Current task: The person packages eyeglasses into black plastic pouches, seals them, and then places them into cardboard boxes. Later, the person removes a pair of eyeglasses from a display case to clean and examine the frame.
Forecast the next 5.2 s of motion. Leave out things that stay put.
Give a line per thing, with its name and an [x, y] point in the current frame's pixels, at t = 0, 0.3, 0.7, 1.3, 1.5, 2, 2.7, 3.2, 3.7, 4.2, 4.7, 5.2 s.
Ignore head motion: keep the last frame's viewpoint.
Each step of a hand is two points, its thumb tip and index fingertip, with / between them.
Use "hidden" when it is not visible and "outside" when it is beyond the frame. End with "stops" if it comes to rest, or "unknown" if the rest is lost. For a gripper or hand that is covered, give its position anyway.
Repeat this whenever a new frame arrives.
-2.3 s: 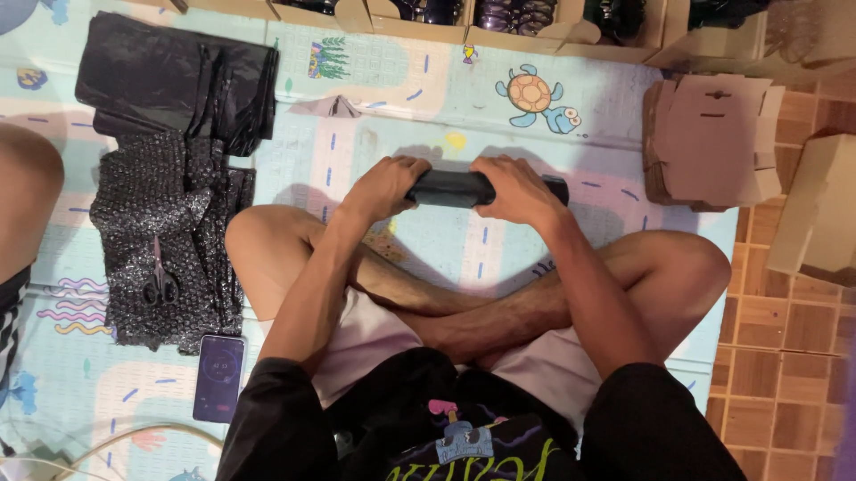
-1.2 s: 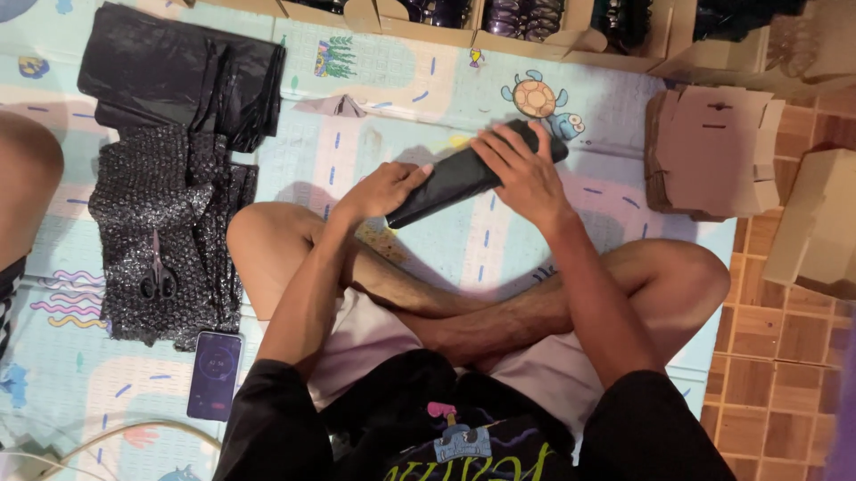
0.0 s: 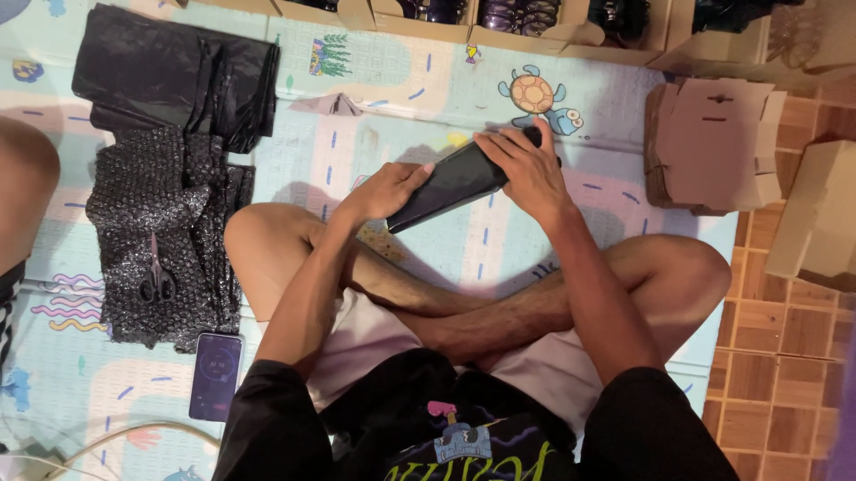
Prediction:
black plastic-wrapped package: [455, 182] [453, 187] [452, 188] [454, 182] [460, 183] [460, 175] [427, 145] [477, 154] [419, 115] [426, 114] [498, 143] [497, 145]
left hand: [428, 167]/[418, 200] [432, 170]/[417, 200] [437, 167]/[427, 203] [448, 167]/[449, 179] [449, 164]/[452, 185] [441, 156]/[449, 179] [417, 149]/[445, 160] [432, 159]/[426, 175] [392, 137]/[416, 152] [402, 134]/[429, 148] [469, 181]/[468, 165] [466, 176]/[480, 136]
right hand: [504, 168]/[478, 135] [500, 165]/[486, 152] [500, 153]/[490, 140] [493, 178]/[487, 161] [487, 175]/[479, 155] [507, 150]/[503, 127] [502, 141]/[487, 117] [630, 121]/[643, 99] [428, 184]/[433, 173] [433, 183]/[428, 170] [479, 139]/[498, 129] [474, 140]/[496, 138]

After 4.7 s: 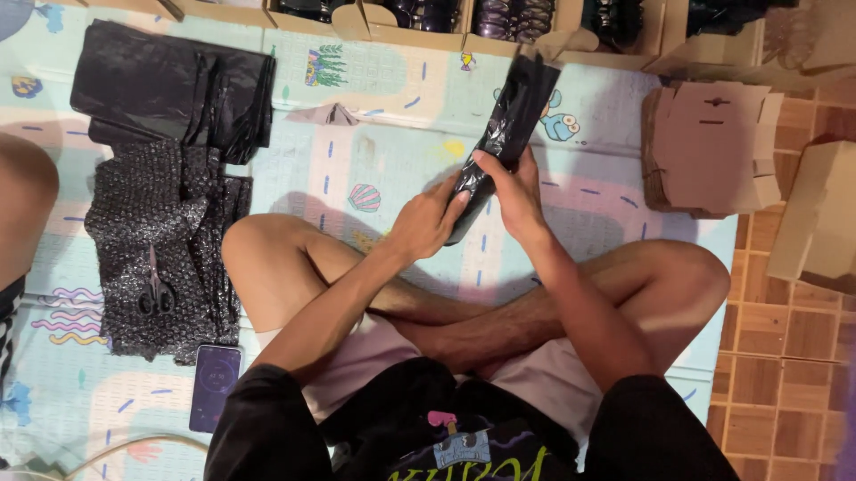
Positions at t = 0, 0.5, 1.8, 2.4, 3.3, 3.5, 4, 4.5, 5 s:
black plastic-wrapped package: [495, 154] [493, 157] [494, 157] [484, 159] [435, 219] [433, 220] [429, 222] [431, 218] [452, 215]
left hand: [466, 193]/[465, 176] [462, 189]/[475, 149] [490, 215]/[465, 162] [465, 175]/[452, 170] [434, 195]/[423, 220] [431, 193]/[417, 220] [433, 191]/[418, 218] [432, 186]/[420, 215] [440, 183]/[446, 219]
right hand: [475, 151]/[494, 139] [470, 152]/[493, 148] [475, 146]/[505, 156] [457, 161]/[494, 145] [481, 205]/[462, 186] [482, 202]/[462, 187] [483, 203]/[466, 184] [476, 188]/[481, 191] [485, 177]/[483, 173]

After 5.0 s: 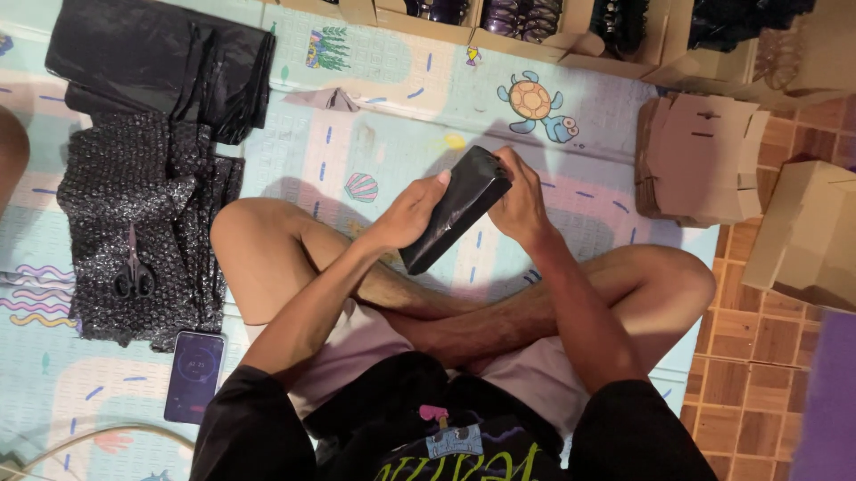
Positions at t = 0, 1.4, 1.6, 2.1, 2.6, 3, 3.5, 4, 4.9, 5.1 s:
black plastic-wrapped package: [455, 210] [452, 180] [450, 174] [455, 173] [454, 173] [456, 175] [480, 169] [472, 184] [466, 195] [471, 193]
left hand: [446, 176]/[448, 213] [425, 161]/[434, 179] [429, 163]/[428, 167] [437, 161]/[433, 162] [434, 159]/[435, 174] [435, 156]/[437, 174] [454, 166]/[453, 195] [449, 160]/[444, 122] [455, 164]/[451, 135] [454, 166]/[452, 130]
right hand: [491, 174]/[489, 169] [473, 180]/[462, 174] [476, 175]/[460, 165] [449, 175]/[448, 151] [453, 174]/[448, 147] [454, 168]/[447, 155] [487, 141]/[480, 150] [468, 160]/[467, 167] [478, 145]/[467, 177] [485, 142]/[467, 172]

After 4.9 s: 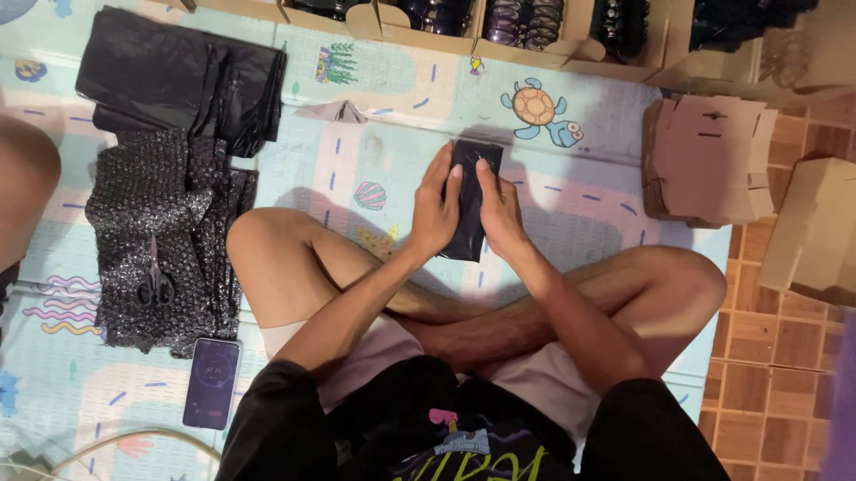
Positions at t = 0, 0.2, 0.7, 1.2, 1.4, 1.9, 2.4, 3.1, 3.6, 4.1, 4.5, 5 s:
black plastic-wrapped package: [469, 200] [474, 198] [481, 189] [478, 199] [483, 199] [492, 197] [495, 191] [502, 193] [502, 193] [508, 183] [497, 184] [475, 199]
left hand: [458, 171]/[454, 143] [457, 172]/[455, 138] [446, 171]/[436, 123] [470, 183]/[466, 132] [486, 200]/[469, 139] [493, 274]/[475, 152] [491, 269]/[479, 158] [495, 271]/[488, 161] [484, 223]/[486, 160] [478, 212]/[489, 166] [460, 180]/[452, 134] [465, 180]/[455, 141]
right hand: [479, 152]/[470, 183] [487, 149]/[470, 178] [496, 147]/[484, 176] [489, 154]/[474, 174] [493, 158]/[480, 179] [497, 150]/[492, 186] [500, 138]/[502, 172] [497, 139]/[487, 165] [505, 143]/[488, 166] [525, 136]/[507, 163] [512, 145]/[502, 175] [490, 160]/[474, 170]

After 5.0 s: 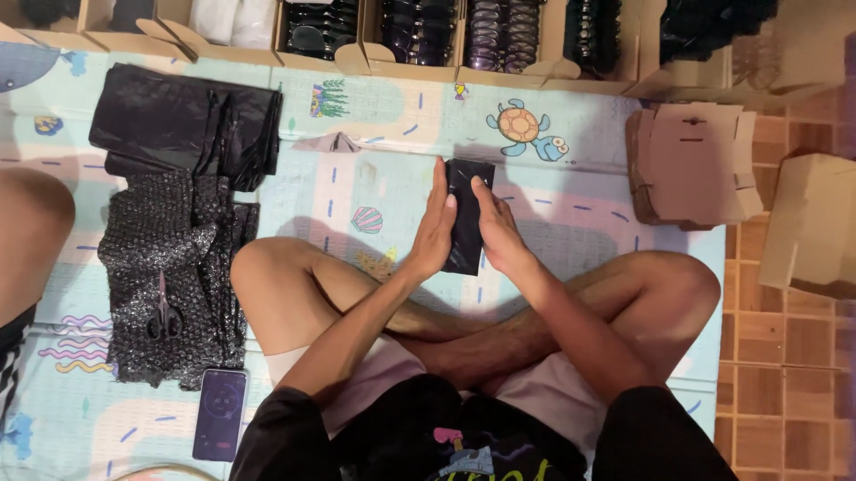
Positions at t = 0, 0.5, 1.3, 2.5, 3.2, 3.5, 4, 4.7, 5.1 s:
black plastic-wrapped package: [465, 216] [467, 211] [446, 200] [452, 200] [455, 205] [454, 205] [454, 203] [461, 205] [470, 213]
left hand: [454, 199]/[442, 162] [452, 190]/[447, 156] [425, 177]/[427, 143] [434, 182]/[436, 141] [429, 189]/[435, 145] [429, 189]/[433, 147] [426, 191]/[433, 146] [440, 208]/[440, 151] [456, 267]/[445, 162]
right hand: [477, 178]/[464, 189] [495, 178]/[479, 185] [464, 193]/[455, 189] [474, 191]/[463, 191] [478, 194]/[468, 196] [476, 193]/[465, 196] [478, 194]/[465, 193] [484, 193]/[467, 187] [499, 197]/[487, 195]

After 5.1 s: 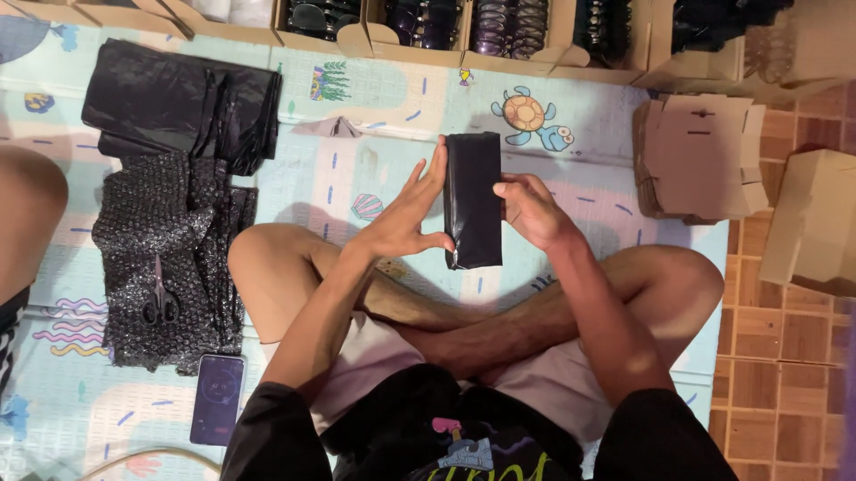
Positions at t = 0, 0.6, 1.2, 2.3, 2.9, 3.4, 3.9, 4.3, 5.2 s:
black plastic-wrapped package: [473, 200] [474, 201] [468, 203] [463, 207] [465, 202] [469, 197] [450, 205] stops
left hand: [460, 256]/[450, 147] [458, 269]/[450, 146] [452, 276]/[439, 144] [447, 268]/[434, 162] [449, 241]/[434, 158] [426, 184]/[415, 146] [425, 173]/[419, 137] [428, 175]/[425, 132] [417, 179]/[416, 131]
right hand: [503, 185]/[491, 183] [497, 188]/[486, 187] [491, 189]/[484, 190] [477, 201]/[478, 211] [479, 192]/[480, 200] [484, 186]/[480, 194] [461, 189]/[456, 196] [466, 190]/[462, 195] [476, 190]/[467, 200]

